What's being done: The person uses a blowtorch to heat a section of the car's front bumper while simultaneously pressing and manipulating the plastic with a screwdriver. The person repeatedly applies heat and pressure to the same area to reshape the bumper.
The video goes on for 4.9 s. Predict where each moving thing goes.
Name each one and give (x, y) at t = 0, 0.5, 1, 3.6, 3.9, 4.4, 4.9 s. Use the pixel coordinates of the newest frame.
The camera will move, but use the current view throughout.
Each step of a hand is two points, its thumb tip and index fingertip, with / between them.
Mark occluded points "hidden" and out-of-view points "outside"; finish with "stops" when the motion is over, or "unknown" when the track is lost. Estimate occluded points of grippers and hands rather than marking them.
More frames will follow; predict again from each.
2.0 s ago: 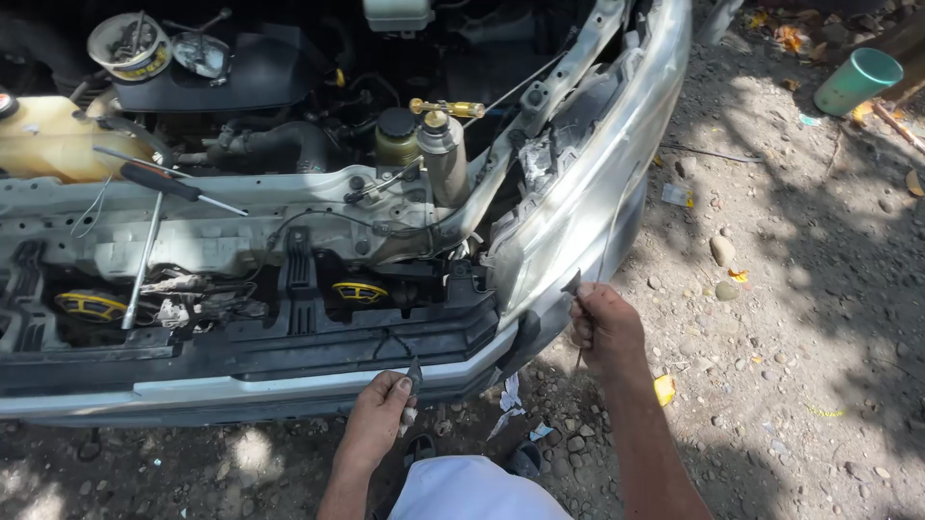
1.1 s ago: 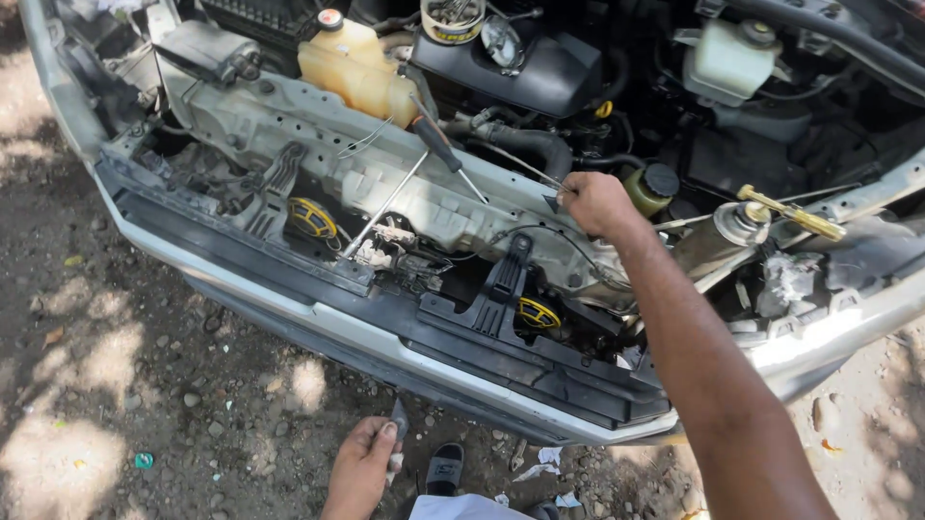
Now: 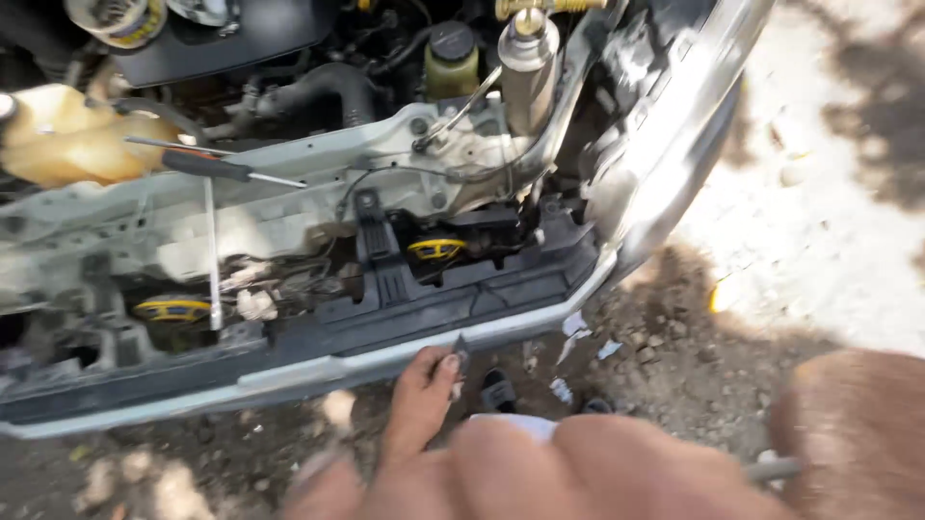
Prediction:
thin metal rod: (339, 282) outside (696, 322) (722, 276) (735, 275) (613, 259) (596, 283)
dark plastic strip: (461, 351) (492, 321) (525, 290) (597, 86) (600, 96) (552, 229) (469, 353)
left hand: (442, 363)/(449, 364) (511, 380)/(513, 378) (520, 303)/(525, 301) (583, 99)/(600, 102) (586, 117)/(600, 119) (543, 247)/(550, 246) (463, 366)/(468, 367)

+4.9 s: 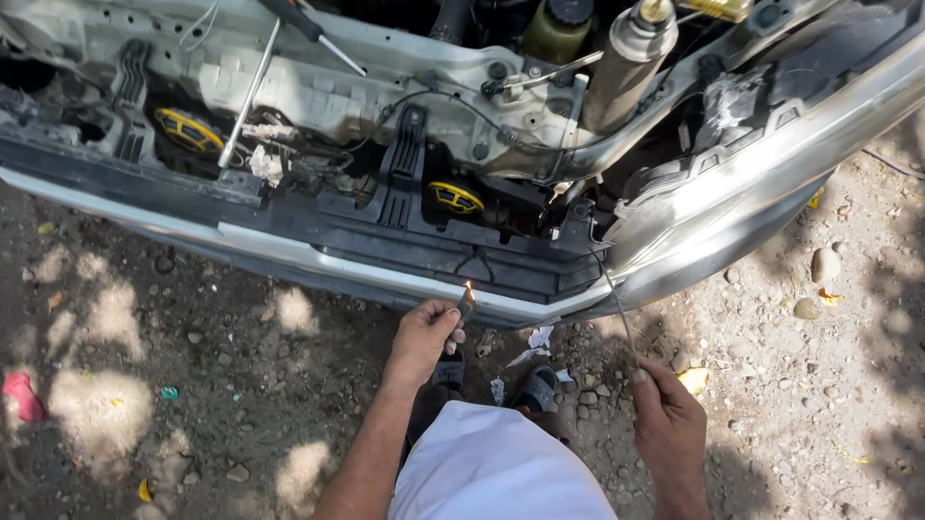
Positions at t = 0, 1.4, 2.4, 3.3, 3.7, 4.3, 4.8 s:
thin metal rod: (619, 306) (577, 300) (549, 294) (528, 276) stops
dark plastic strip: (465, 303) (484, 257) stops
left hand: (454, 311)/(458, 315) (477, 265)/(479, 268) stops
right hand: (639, 378)/(636, 361) (615, 353)/(612, 339) (594, 343)/(587, 332) (579, 309)/(574, 295) (577, 305)/(572, 291) stops

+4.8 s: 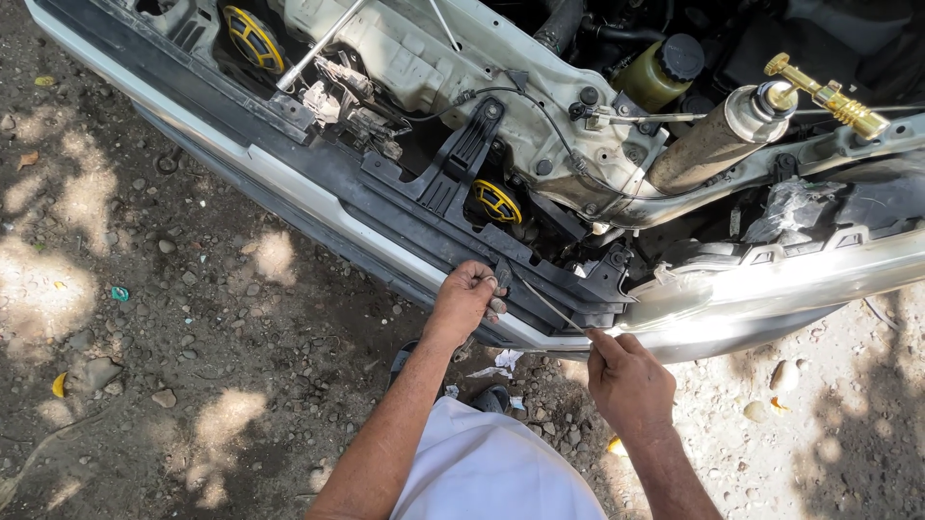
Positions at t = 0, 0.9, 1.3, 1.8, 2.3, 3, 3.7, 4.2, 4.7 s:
thin metal rod: (551, 306) (551, 306) (560, 311) (897, 293) (904, 262) (896, 258) (889, 248) (896, 250) (893, 244)
right hand: (595, 346)/(591, 331) (596, 353)/(590, 333) (608, 361)/(604, 342) (918, 363)/(917, 349) outside (920, 366)/outside (913, 350)/(923, 339) (913, 355)/(921, 341) (919, 351)/(921, 337)

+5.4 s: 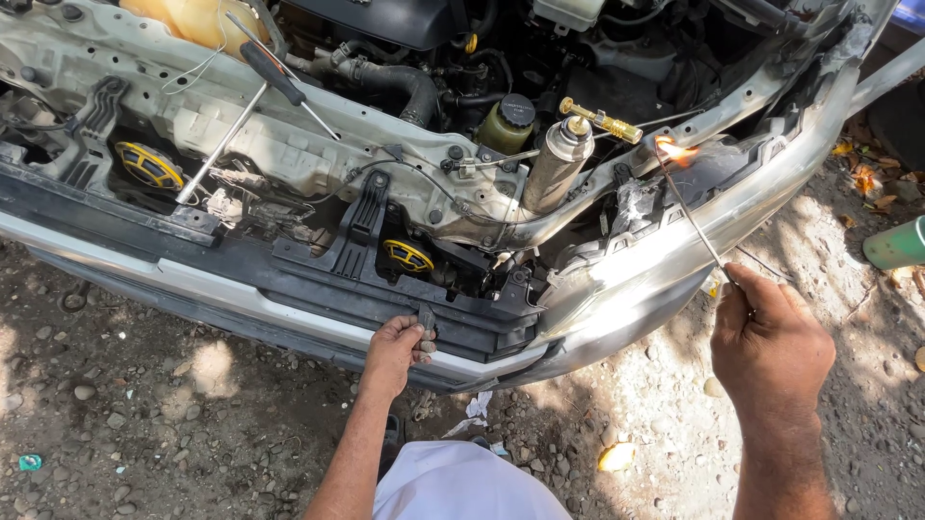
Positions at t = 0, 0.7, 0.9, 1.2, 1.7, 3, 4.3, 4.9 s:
thin metal rod: (687, 211) (526, 315) (492, 337) (479, 335) (469, 332) stops
right hand: (729, 286)/(731, 274) (614, 347)/(607, 326) (543, 367)/(536, 353) (529, 363)/(524, 348) (520, 360)/(517, 346) (516, 355)/(514, 340) stops

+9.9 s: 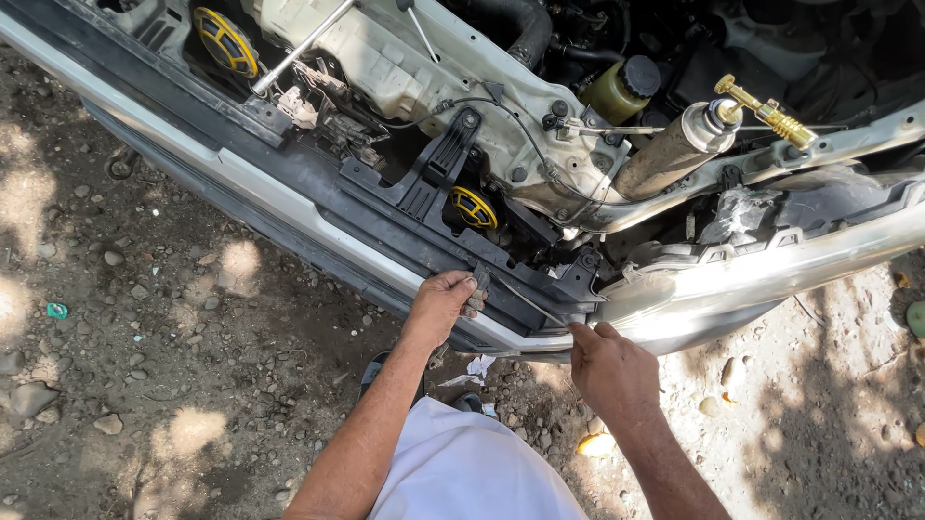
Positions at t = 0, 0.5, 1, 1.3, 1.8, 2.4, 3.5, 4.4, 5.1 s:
thin metal rod: (530, 302) (530, 305) (528, 306) (530, 309) (537, 307) (520, 297) hidden (870, 265) (834, 308)
dark plastic strip: (481, 277) (481, 278) (479, 278) (479, 278) (481, 277) (478, 276) (499, 296) stops
left hand: (471, 280)/(481, 281) (470, 280)/(480, 281) (470, 281)/(479, 282) (470, 281)/(478, 282) (469, 282)/(478, 282) (469, 280)/(478, 280) (445, 260)/(440, 233) (418, 238)/(419, 217) (421, 263)/(427, 219)
right hand: (578, 339)/(574, 326) (581, 341)/(573, 329) (577, 339)/(572, 331) (577, 345)/(571, 332) (584, 344)/(579, 330) (568, 332)/(562, 317) (802, 415)/(808, 393) (851, 379)/(848, 362) (801, 388)/(812, 374)

